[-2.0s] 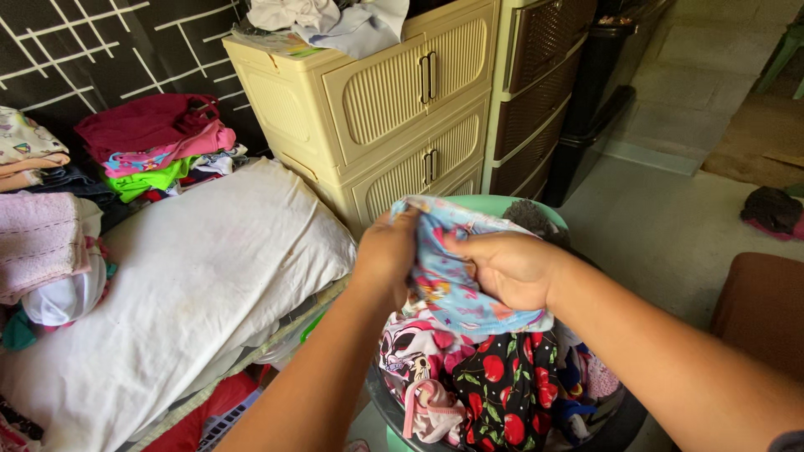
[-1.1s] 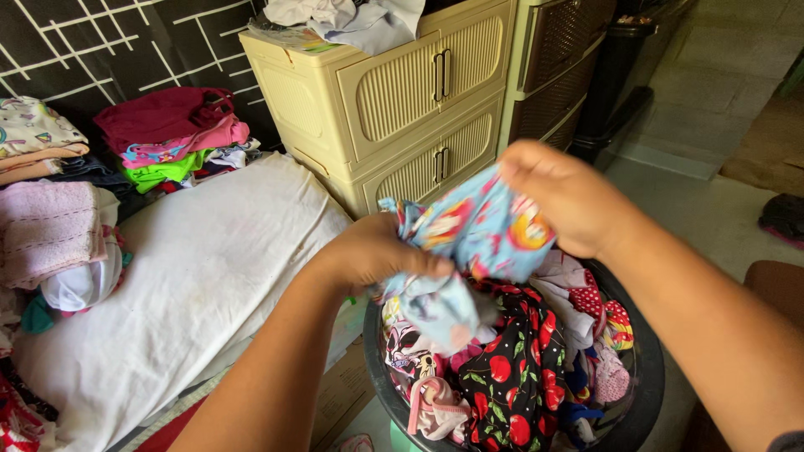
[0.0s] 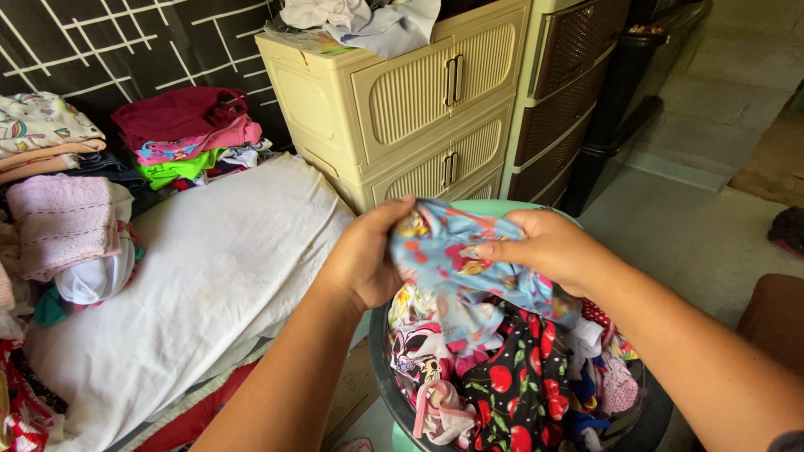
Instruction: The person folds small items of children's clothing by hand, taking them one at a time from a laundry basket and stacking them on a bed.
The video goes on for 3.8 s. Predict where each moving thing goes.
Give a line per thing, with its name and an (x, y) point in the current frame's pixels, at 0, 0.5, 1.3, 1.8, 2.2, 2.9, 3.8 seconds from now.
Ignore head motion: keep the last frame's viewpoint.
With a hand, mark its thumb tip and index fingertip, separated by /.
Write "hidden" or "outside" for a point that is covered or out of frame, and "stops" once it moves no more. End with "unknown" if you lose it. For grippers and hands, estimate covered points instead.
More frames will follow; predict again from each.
light blue cartoon-print leggings: (465, 261) (470, 258) (486, 264) (488, 264) (459, 260) (465, 228) (474, 217)
left hand: (423, 216)/(435, 217) (453, 244)/(465, 243) (458, 245)/(473, 252) (471, 252)/(487, 256) (393, 185)/(466, 192) (313, 178)/(337, 183) (454, 240)/(437, 200)
right hand: (486, 240)/(479, 232) (501, 234)/(481, 214) (511, 242)/(487, 222) (522, 235)/(480, 217) (521, 205)/(511, 199) (648, 158)/(627, 160) (541, 129)/(511, 135)

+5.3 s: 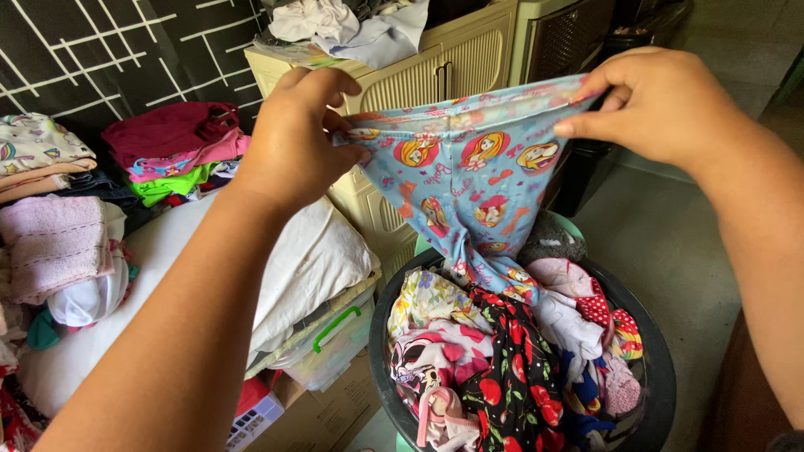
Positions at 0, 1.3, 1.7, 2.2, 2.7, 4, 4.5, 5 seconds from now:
light blue cartoon-print leggings: (467, 182) (463, 198) (472, 170) (351, 168) (227, 216) (187, 251) (189, 229) (184, 248)
left hand: (358, 153)/(355, 101) (445, 150)/(442, 123) (422, 116)/(467, 81) (199, 103)/(205, 70) (53, 234)/(43, 206) (25, 271)/outside (30, 269)/(12, 253) (36, 272)/(6, 265)
right hand: (571, 125)/(591, 99) (494, 168)/(482, 147) (484, 228)/(465, 194) (488, 215)/(464, 199) (373, 173)/(367, 163) (329, 184)/(337, 190) (336, 152)/(337, 154) (349, 189)/(353, 183)

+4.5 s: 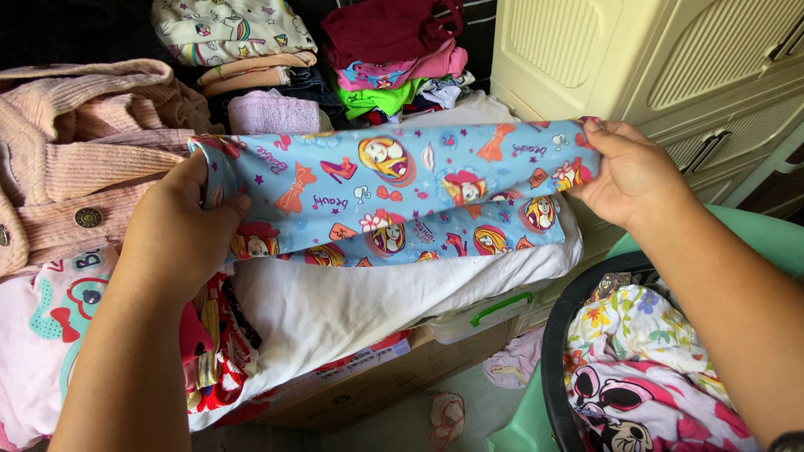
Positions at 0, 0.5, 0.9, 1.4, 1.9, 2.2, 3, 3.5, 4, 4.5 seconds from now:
light blue cartoon-print leggings: (396, 191) (383, 210) (395, 193) (374, 216) (367, 220) (387, 185) (458, 197) (403, 207) (404, 159) (462, 118)
left hand: (246, 204)/(231, 180) (249, 206)/(223, 190) (251, 208)/(229, 190) (227, 181)/(229, 162) (239, 194)/(240, 173) (245, 208)/(237, 177) (345, 204)/(333, 176) (339, 157)/(361, 168) (376, 148)/(388, 127) (408, 33)/(476, 60)
right hand: (592, 122)/(590, 125) (574, 172)/(577, 164) (594, 137)/(596, 135) (561, 185)/(563, 164) (524, 174)/(522, 187) (554, 131)/(551, 146) (599, 139)/(605, 139) (435, 144)/(417, 125) (497, 159)/(496, 158) (510, 155)/(470, 174)

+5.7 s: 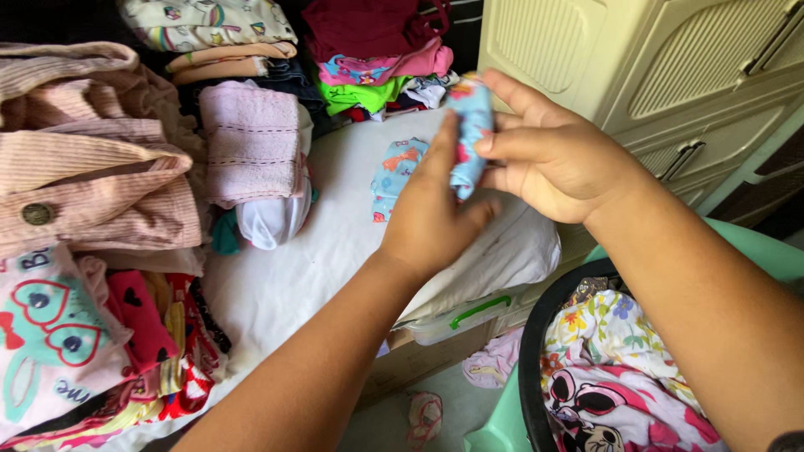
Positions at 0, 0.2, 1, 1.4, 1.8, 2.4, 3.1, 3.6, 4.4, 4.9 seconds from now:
light blue cartoon-print leggings: (440, 157) (427, 121) (70, 335) outside outside outside outside hidden hidden hidden
black cherry-print garment: (718, 391) (718, 391) (718, 391) (718, 391) (718, 391) (718, 391) (718, 391) (718, 391) outside outside
yellow strawberry-print garment: hidden hidden hidden hidden hidden hidden outside outside outside (772, 405)
royal blue garment: hidden hidden hidden hidden hidden hidden hidden outside outside (654, 369)
small white garment: hidden hidden hidden hidden hidden hidden hidden outside (766, 412) (620, 286)
left hand: (489, 209)/(451, 117) (420, 144)/(418, 104) outside outside outside outside (186, 351)/(123, 298) (758, 411)/(767, 355) (737, 401)/(752, 369) (622, 297)/(591, 285)
right hand: (498, 148)/(486, 85) (487, 136)/(481, 109) (151, 239)/(116, 220) (9, 255)/(15, 183) outside outside (307, 355)/(279, 235) (772, 392)/outside outside outside

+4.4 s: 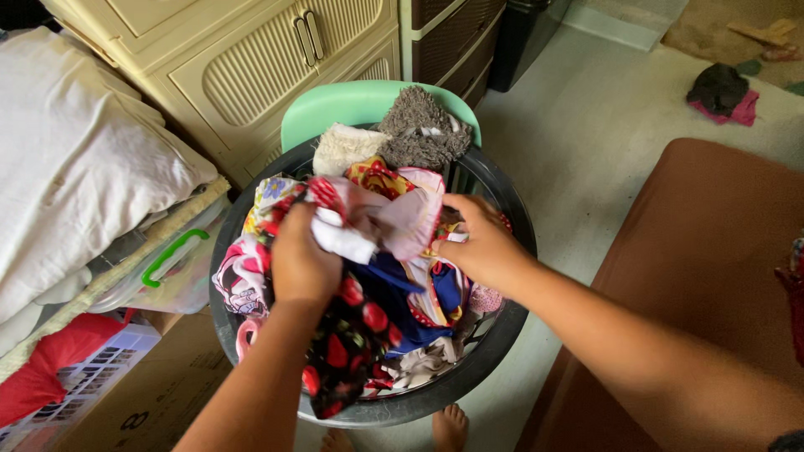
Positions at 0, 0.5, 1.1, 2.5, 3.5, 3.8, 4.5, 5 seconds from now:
pink dotted top with white collar: (485, 298) (485, 298) (485, 298) (387, 166) (388, 48) (367, 51) (391, 71) (303, 81)
black cherry-print garment: (345, 329) (321, 316) stops
yellow strawberry-print garment: (400, 207) (393, 226) (387, 158) hidden (348, 311) stops
royal blue garment: (404, 295) (332, 239) (404, 273) (267, 104) (372, 307) stops
small white garment: (342, 236) (241, 183) (275, 167) (237, 233) stops
left hand: (328, 237)/(321, 207) (254, 192)/(235, 192) (363, 191)/(346, 141) (335, 118)/(327, 91) (292, 67)/(302, 95) (203, 86)/(224, 93) (158, 9)/(248, 30) outside
right hand: (434, 260)/(439, 210) (436, 298)/(435, 275) (424, 163)/(402, 142) (411, 178)/(416, 113) (422, 10)/(344, 23) outside outside (388, 34)/(391, 1)

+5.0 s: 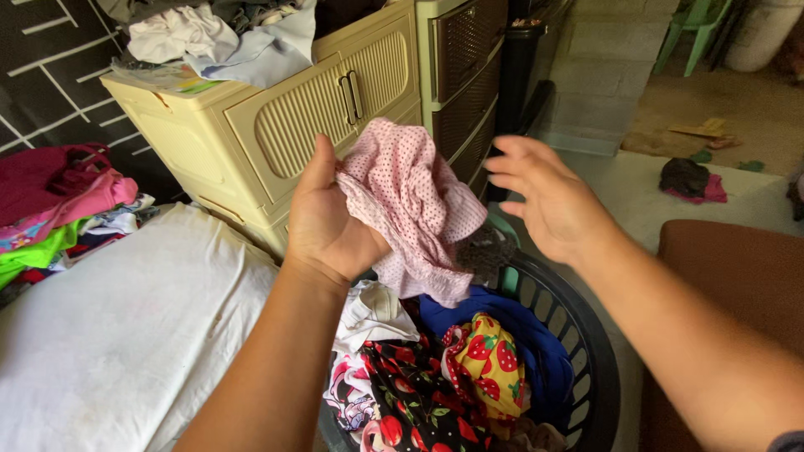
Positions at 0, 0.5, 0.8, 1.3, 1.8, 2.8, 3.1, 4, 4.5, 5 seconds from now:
pink dotted top with white collar: (408, 207) (454, 200) (421, 225) (435, 181) (466, 223) (460, 264) (504, 237) (455, 264) (414, 221) (431, 227)
left hand: (314, 130)/(398, 126) (378, 171)/(404, 185) (355, 127)/(418, 130) (275, 106)/(353, 109) (297, 148)/(440, 159) (380, 212)/(379, 226) (369, 216)/(346, 210) (426, 158)/(428, 165) (292, 115)/(276, 113) (311, 149)/(302, 103)
right hand: (497, 181)/(489, 160) (535, 128)/(521, 111) (513, 186)/(500, 153) (604, 98)/(601, 73) (563, 136)/(506, 150) (544, 160)/(525, 112) (568, 153)/(566, 88) (473, 222)/(470, 202) (509, 215)/(510, 176) (541, 197)/(542, 163)

